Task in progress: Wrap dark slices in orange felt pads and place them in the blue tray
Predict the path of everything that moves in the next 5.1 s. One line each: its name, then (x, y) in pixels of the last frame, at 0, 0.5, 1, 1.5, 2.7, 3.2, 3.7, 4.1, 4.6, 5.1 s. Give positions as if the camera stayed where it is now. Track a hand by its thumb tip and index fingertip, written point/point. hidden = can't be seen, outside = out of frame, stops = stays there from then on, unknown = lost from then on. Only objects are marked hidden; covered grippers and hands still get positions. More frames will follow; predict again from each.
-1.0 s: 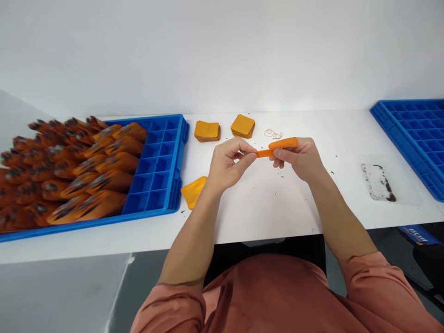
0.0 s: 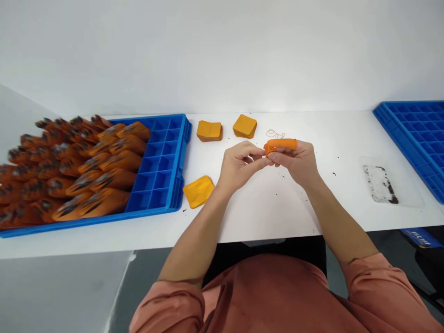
orange finger cot: (268, 150) (270, 149) (269, 147) (272, 147) (274, 151) (273, 148) (277, 149) (278, 145) (260, 150) (268, 143)
left hand: (275, 161)/(265, 159) (269, 158)/(268, 155) (265, 154)/(265, 159) (270, 157)/(270, 164) (275, 162)/(275, 168) (268, 156)/(271, 162) (279, 162)/(279, 166) (277, 158)/(276, 160) (256, 146)/(254, 145) (275, 157)/(272, 155)
right hand: (268, 156)/(267, 146) (269, 156)/(258, 142) (271, 151)/(263, 139) (271, 143)/(271, 136) (271, 144)/(270, 142) (268, 145)/(267, 144) (276, 141)/(274, 144) (277, 137)/(277, 143) (265, 153)/(263, 155) (268, 144)/(269, 136)

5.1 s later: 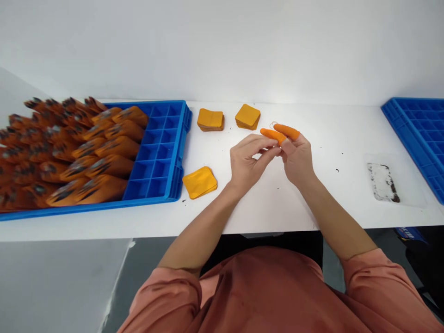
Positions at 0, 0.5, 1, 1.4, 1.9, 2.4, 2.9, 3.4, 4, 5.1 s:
orange finger cot: (273, 135) (265, 136) (277, 140) (277, 141) (268, 149) (274, 139) (278, 147) (275, 157) (283, 131) (278, 138)
left hand: (280, 150)/(277, 148) (274, 144)/(278, 145) (276, 150)/(275, 157) (272, 144)/(274, 133) (260, 137)/(263, 138) (275, 147)/(272, 142) (269, 148)/(273, 152) (265, 158)/(269, 162) (278, 148)/(281, 146) (273, 157)/(276, 162)
right hand: (274, 135)/(274, 128) (274, 131)/(257, 140) (278, 132)/(271, 135) (275, 134)/(278, 136) (266, 151)/(263, 145) (278, 138)/(276, 127) (276, 144)/(278, 156) (268, 146)/(276, 153) (277, 129)/(259, 137) (273, 138)/(262, 137)

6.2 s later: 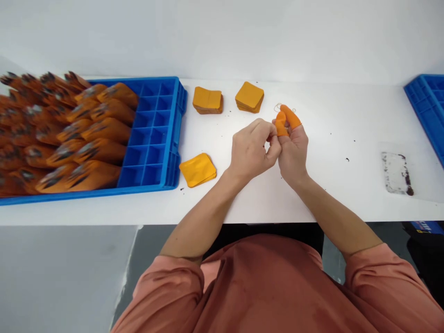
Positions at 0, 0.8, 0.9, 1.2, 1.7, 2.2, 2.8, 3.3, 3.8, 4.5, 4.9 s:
orange finger cot: (281, 125) (278, 127) (272, 127) (281, 128) (275, 136) (277, 140) (278, 136) (277, 172) (277, 170) (278, 177) (277, 173)
left hand: (272, 138)/(272, 143) (280, 124)/(275, 115) (287, 130)/(285, 125) (299, 141)/(292, 146) (270, 119)/(271, 119) (278, 135)/(278, 130) (288, 152)/(288, 143) (279, 166)/(280, 162) (284, 162)/(276, 163) (281, 167)/(282, 168) (284, 164)/(278, 164)
right hand: (277, 123)/(279, 102) (269, 120)/(269, 106) (266, 125)/(264, 112) (271, 127)/(276, 106) (267, 130)/(277, 103) (262, 134)/(269, 108) (264, 126)/(258, 118) (266, 180)/(246, 127) (266, 179)/(249, 124) (274, 189)/(250, 122) (267, 184)/(248, 125)

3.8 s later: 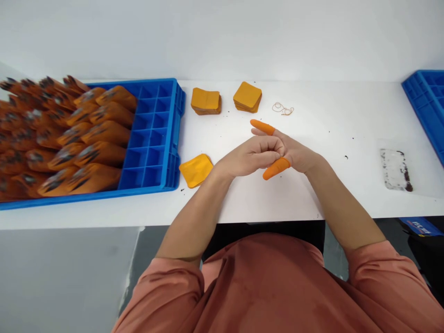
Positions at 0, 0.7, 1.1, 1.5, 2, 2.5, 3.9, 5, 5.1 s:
orange finger cot: (276, 168) (277, 175) (276, 172) (280, 138) (275, 130) (276, 130) (289, 122) (283, 132) (283, 132)
left hand: (283, 160)/(275, 161) (280, 165)/(281, 167) (282, 162)/(276, 162) (274, 121)/(274, 132) (287, 134)/(285, 128) (294, 137)/(292, 137) (281, 136)/(286, 139) (274, 145)/(272, 148) (274, 146)/(272, 149)
right hand: (265, 178)/(247, 123) (273, 187)/(248, 121) (266, 183)/(246, 124) (266, 139)/(262, 109) (266, 128)/(270, 106) (270, 126)/(278, 104) (288, 122)/(286, 98) (277, 126)/(263, 121) (277, 127)/(264, 122)

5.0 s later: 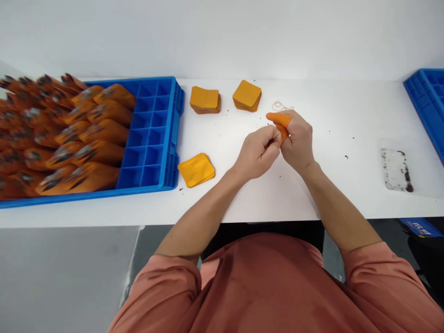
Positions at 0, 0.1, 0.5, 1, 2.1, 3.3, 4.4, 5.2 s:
orange finger cot: (282, 131) (282, 131) (281, 129) (282, 129) (273, 129) (307, 116) hidden (307, 117)
left hand: (273, 145)/(271, 148) (273, 146)/(271, 149) (275, 148)/(274, 151) (277, 144)/(274, 146) (291, 133)/(286, 134) (293, 157)/(287, 152) (290, 163)/(285, 163) (290, 144)/(286, 135)
right hand: (276, 126)/(263, 121) (276, 127)/(263, 121) (276, 123)/(267, 116) (278, 121)/(268, 118) (265, 125)/(260, 116) (301, 102)/(288, 111) (318, 99)/(301, 93) (303, 96)/(275, 102)

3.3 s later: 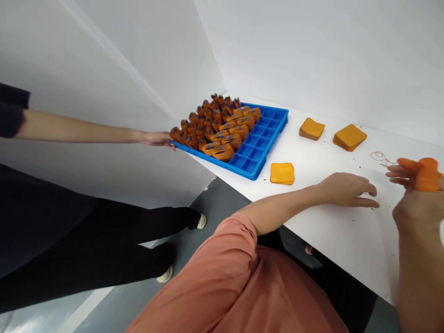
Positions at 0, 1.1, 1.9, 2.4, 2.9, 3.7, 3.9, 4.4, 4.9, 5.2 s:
orange finger cot: (428, 176) hidden (430, 177) (380, 176) (375, 179) (381, 173) stops
left hand: (381, 207)/(372, 200) (372, 211)/(362, 209) (392, 192)/(387, 182) (402, 186)/(393, 185) (399, 178)/(386, 174) (380, 170)/(367, 160) (380, 169)/(365, 162) (382, 168)/(372, 165) (380, 175)/(378, 168) (382, 177)/(379, 166)
right hand: (429, 161)/(401, 163) outside/(427, 152) (439, 157)/(388, 151) (375, 166)/(372, 153) (362, 167)/(377, 151) (376, 163)/(367, 161) (380, 162)/(367, 169) (378, 165)/(368, 176) (376, 165)/(367, 174) (376, 165)/(365, 158)

